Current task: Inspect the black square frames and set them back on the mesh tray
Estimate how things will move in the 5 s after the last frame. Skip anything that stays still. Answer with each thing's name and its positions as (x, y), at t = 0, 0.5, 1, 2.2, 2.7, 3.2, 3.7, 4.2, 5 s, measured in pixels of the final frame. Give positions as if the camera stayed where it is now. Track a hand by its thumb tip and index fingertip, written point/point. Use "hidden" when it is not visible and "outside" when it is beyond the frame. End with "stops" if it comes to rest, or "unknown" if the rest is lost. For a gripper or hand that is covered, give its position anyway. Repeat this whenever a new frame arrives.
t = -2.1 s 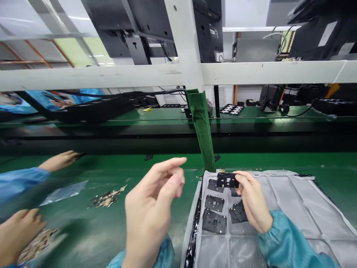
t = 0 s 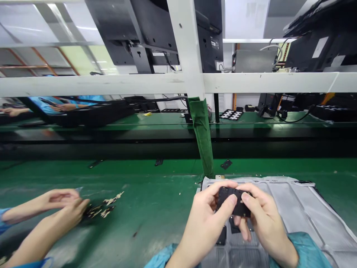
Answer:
black square plastic frame: (233, 202) (233, 209) (230, 210) (232, 196) (209, 178) (212, 184) (215, 188) (215, 186) (215, 196)
left hand: (237, 196)/(237, 189) (223, 194)/(234, 198) (221, 194)/(231, 198) (223, 185)/(225, 183) (204, 174)/(205, 172) (207, 177)/(204, 177) (211, 181)/(211, 177) (210, 180)/(213, 179) (212, 188)/(214, 186)
right hand: (244, 192)/(233, 192) (239, 205)/(230, 198) unknown

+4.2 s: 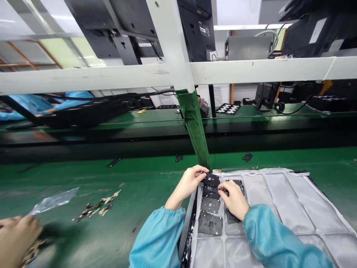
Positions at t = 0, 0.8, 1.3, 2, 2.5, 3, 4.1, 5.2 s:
black square plastic frame: (211, 180) (212, 190) (214, 194) (213, 187) stops
black square plastic frame: (211, 192) (213, 184) (214, 184) (208, 171) (222, 176) (224, 186) (224, 189) (203, 167)
left hand: (206, 174)/(209, 173) (209, 182)/(211, 180) (211, 186)/(212, 179) (209, 172)/(209, 174) (225, 179)/(226, 175) (224, 185)/(219, 175) (215, 178)/(225, 179) (198, 166)/(198, 163)
right hand: (221, 191)/(218, 192) (225, 188)/(220, 188) (225, 188)/(221, 189) (220, 194)/(219, 191) (235, 175)/(227, 174) (236, 181)/(234, 178) (234, 182)/(228, 181) (233, 176)/(230, 178)

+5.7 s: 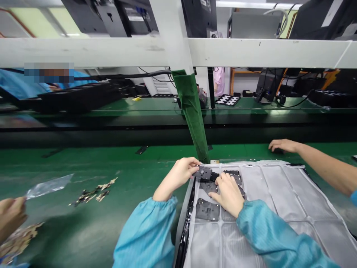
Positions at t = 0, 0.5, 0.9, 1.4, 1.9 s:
black square plastic frame: (204, 173) (206, 182) (206, 187) (206, 189) (209, 196)
left hand: (200, 168)/(201, 168) (201, 176)/(200, 175) (203, 180)/(202, 179) (202, 182)/(202, 182) (205, 191)/(205, 190)
right hand: (212, 194)/(216, 188) (212, 198)/(213, 188) (214, 194)/(211, 187) (220, 189)/(213, 188) (240, 163)/(238, 164)

